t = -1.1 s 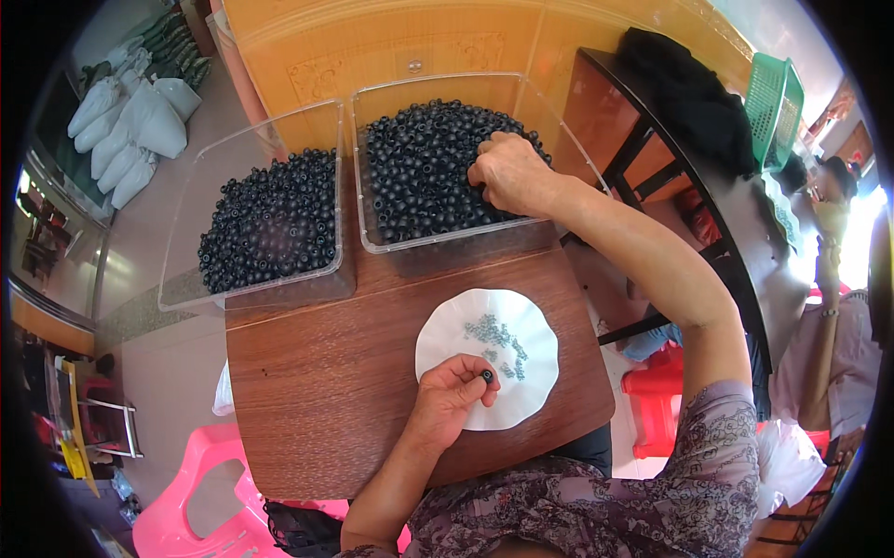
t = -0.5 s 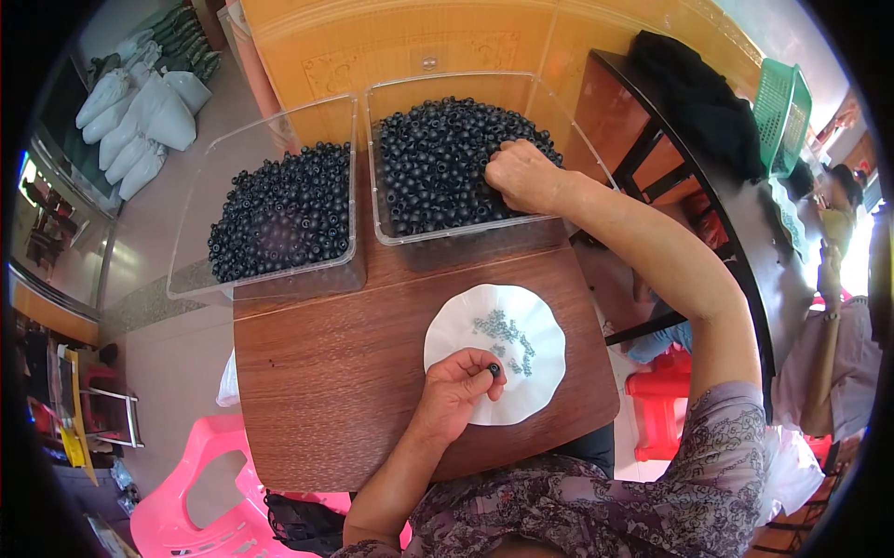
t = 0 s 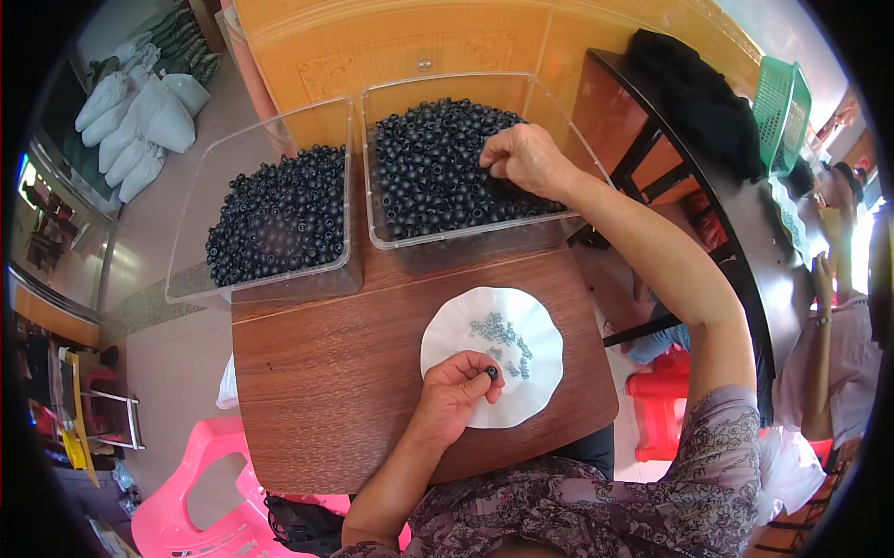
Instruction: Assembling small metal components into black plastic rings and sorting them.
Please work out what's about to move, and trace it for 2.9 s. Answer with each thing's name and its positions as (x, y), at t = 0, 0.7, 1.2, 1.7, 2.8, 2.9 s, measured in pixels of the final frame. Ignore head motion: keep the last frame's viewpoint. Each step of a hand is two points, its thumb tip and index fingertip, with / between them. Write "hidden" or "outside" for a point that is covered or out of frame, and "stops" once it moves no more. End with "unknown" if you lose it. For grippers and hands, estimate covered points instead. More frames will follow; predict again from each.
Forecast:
black plastic ring: (492, 372) (495, 374) (489, 371) (492, 398) (521, 414) (521, 414)
small black plastic piece: hidden hidden (510, 345) (530, 389) (530, 414) (530, 414)
left hand: (487, 376)/(493, 367) (488, 379)/(494, 368) (482, 376)/(489, 365) (486, 401)/(493, 391) (522, 420)/(521, 404) (522, 419)/(521, 404)
right hand: (492, 172)/(485, 163) (443, 174)/(442, 174) (523, 345)/(512, 335) (537, 390)/(527, 381) (535, 415)/(538, 407) (536, 415)/(538, 407)

